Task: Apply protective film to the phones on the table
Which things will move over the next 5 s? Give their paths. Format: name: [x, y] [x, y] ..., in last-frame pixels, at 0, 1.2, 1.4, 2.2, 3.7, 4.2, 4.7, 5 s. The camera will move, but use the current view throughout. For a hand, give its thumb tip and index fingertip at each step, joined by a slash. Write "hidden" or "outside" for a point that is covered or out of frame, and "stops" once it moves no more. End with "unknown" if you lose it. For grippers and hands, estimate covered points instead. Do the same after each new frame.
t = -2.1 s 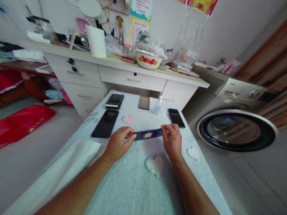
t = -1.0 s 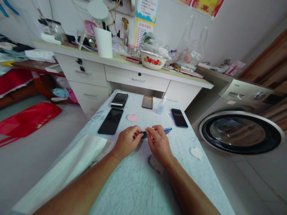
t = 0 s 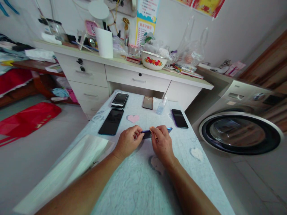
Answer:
right hand: [154, 133]/[149, 129] [158, 133]/[153, 129] [152, 134]/[146, 130] [148, 136]/[142, 131] [154, 133]/[149, 129] [152, 133]/[147, 130] [151, 134]/[145, 130] [160, 132]/[155, 129]

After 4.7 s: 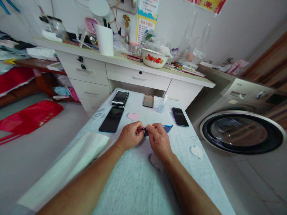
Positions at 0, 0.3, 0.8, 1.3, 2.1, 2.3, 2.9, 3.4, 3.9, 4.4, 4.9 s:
right hand: [151, 131]/[145, 127] [160, 130]/[155, 126] [151, 132]/[145, 128] [154, 131]/[149, 128] [169, 127]/[165, 125] [170, 126]/[166, 125] [152, 130]/[147, 128] [147, 132]/[141, 130] [153, 130]/[148, 127] [147, 133]/[141, 130] [154, 131]/[149, 127]

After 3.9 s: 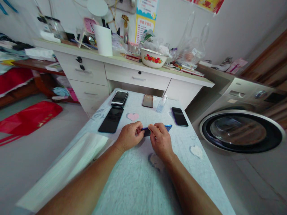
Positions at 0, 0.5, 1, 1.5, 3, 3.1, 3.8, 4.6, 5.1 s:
right hand: [152, 130]/[147, 127] [146, 133]/[140, 130] [153, 131]/[148, 127] [148, 134]/[142, 130] [152, 131]/[147, 128] [153, 131]/[148, 128] [151, 131]/[145, 128] stops

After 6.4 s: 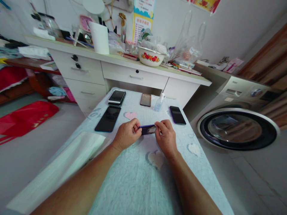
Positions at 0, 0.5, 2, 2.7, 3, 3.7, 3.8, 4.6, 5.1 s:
right hand: [158, 128]/[154, 125] [146, 130]/[140, 128] [145, 130]/[140, 129] [161, 127]/[156, 125] [163, 126]/[158, 125] [145, 130]/[139, 129] [144, 130]/[139, 129] [155, 129]/[149, 126] [151, 129]/[145, 127]

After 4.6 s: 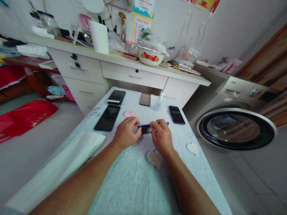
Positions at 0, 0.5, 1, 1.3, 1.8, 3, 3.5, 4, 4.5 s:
right hand: [154, 128]/[149, 125] [150, 128]/[144, 126] [155, 127]/[150, 125] [161, 125]/[156, 123] [166, 123]/[163, 121] [149, 129]/[144, 126] [153, 127]/[148, 125] [162, 124]/[158, 122] [162, 125]/[158, 122]

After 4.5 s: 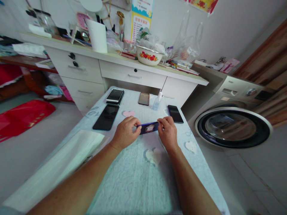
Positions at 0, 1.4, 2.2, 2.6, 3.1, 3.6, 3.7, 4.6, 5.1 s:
right hand: [161, 123]/[156, 121] [140, 130]/[134, 128] [149, 128]/[144, 126] [144, 129]/[139, 128] [155, 125]/[150, 123] [163, 123]/[158, 121] [164, 122]/[160, 120] [167, 120]/[165, 120] [166, 127]/[163, 127]

